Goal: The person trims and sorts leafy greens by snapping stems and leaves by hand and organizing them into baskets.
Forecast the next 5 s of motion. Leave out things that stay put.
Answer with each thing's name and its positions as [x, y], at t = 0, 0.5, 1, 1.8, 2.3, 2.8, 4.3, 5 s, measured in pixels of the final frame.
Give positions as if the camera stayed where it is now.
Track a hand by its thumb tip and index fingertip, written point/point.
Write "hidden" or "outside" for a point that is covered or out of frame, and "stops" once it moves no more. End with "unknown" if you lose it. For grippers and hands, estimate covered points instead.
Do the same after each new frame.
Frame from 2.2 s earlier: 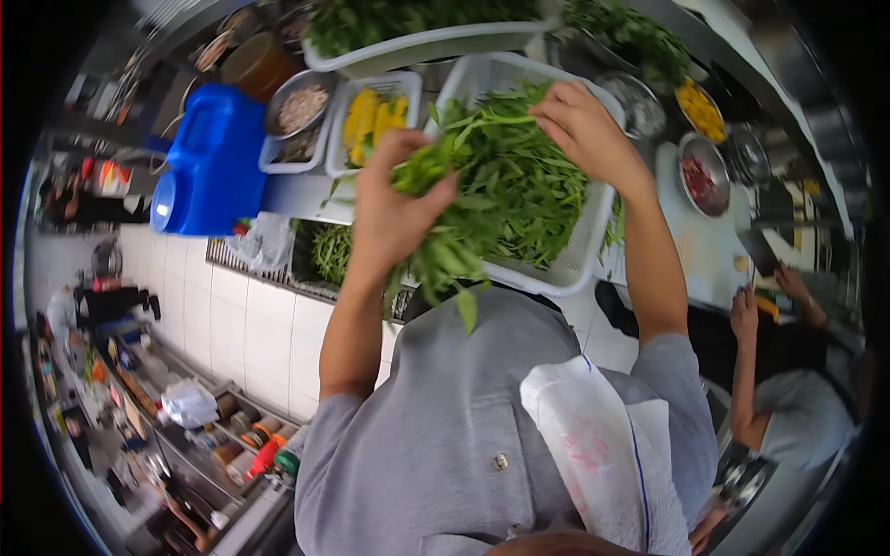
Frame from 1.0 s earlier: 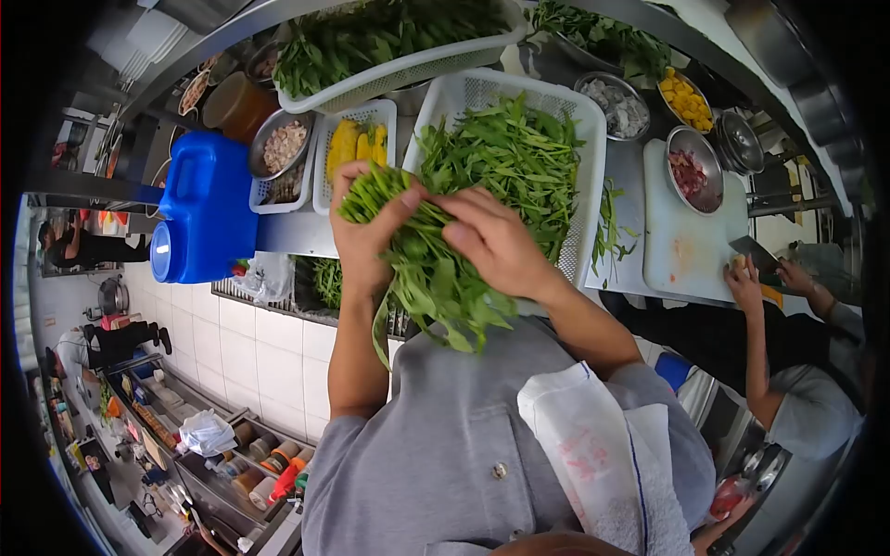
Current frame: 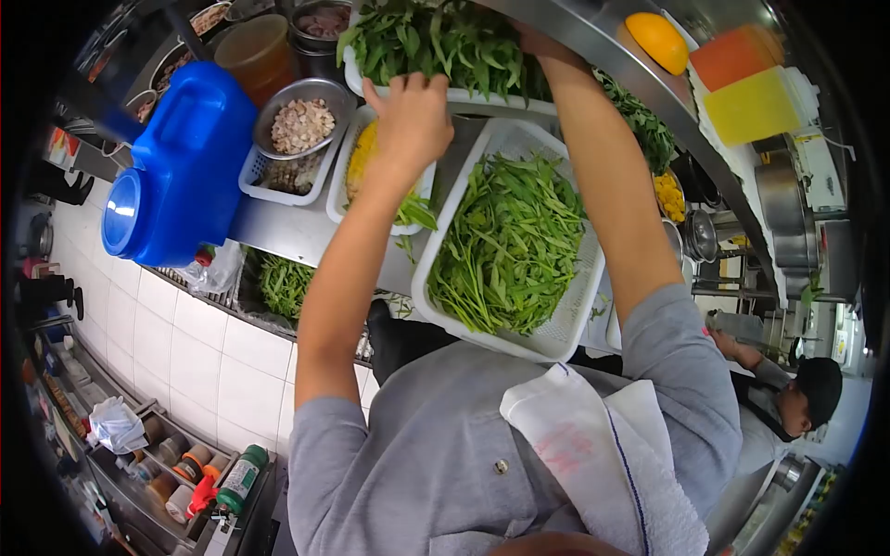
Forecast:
large bunch of leafy greens: [445, 42] [423, 66] stops
small bunch of green stems: hidden hidden hidden hidden [536, 295] [522, 264] [533, 270] [515, 265]
left hand: [436, 112]/[437, 83] [438, 116]/[439, 97] [473, 218]/[468, 198] [465, 296]/[485, 279] [514, 295]/[512, 284] [504, 266]/[502, 253] [544, 253]/[545, 254] [529, 216]/[529, 221]
right hand: [477, 8]/[477, 0] [445, 9]/outside [515, 202]/[511, 169] [571, 303]/[562, 274] [563, 297]/[560, 275] [568, 249]/[567, 228] [593, 243]/[590, 222] [552, 263]/[560, 241]

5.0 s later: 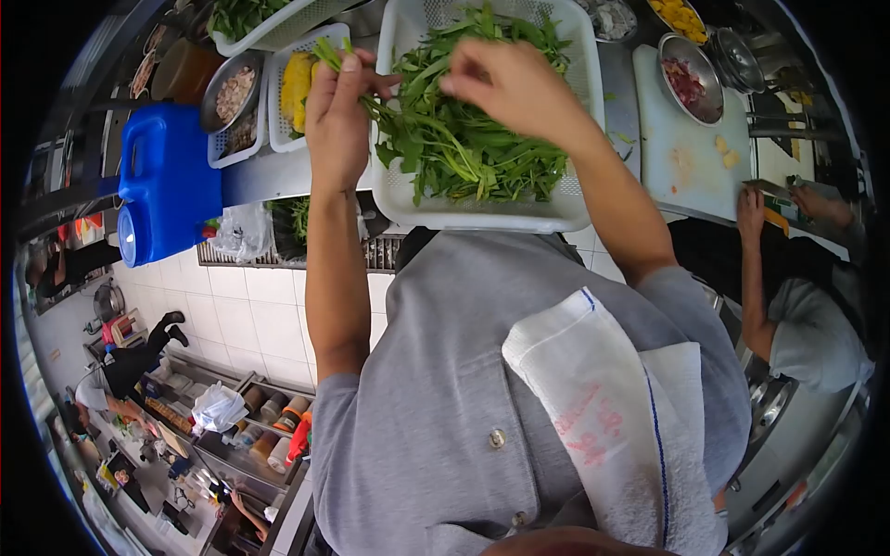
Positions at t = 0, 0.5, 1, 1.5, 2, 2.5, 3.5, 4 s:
small bunch of green stems: [382, 111] [296, 122] [484, 92] [451, 95] [395, 116] [411, 124] [311, 164] [447, 128]
left hand: [358, 56]/[380, 60] [260, 79]/[276, 85] [496, 90]/[502, 69] [464, 87]/[466, 70] [398, 53]/[405, 49] [416, 62]/[415, 50] [305, 109]/[316, 100] [454, 121]/[475, 96]
right hand: [438, 90]/[448, 64] [560, 88]/[555, 88] [588, 69]/[581, 63] [516, 85]/[509, 73] [560, 117]/[550, 108] [453, 69]/[450, 55] [492, 118]/[489, 98] [507, 98]/[504, 86]

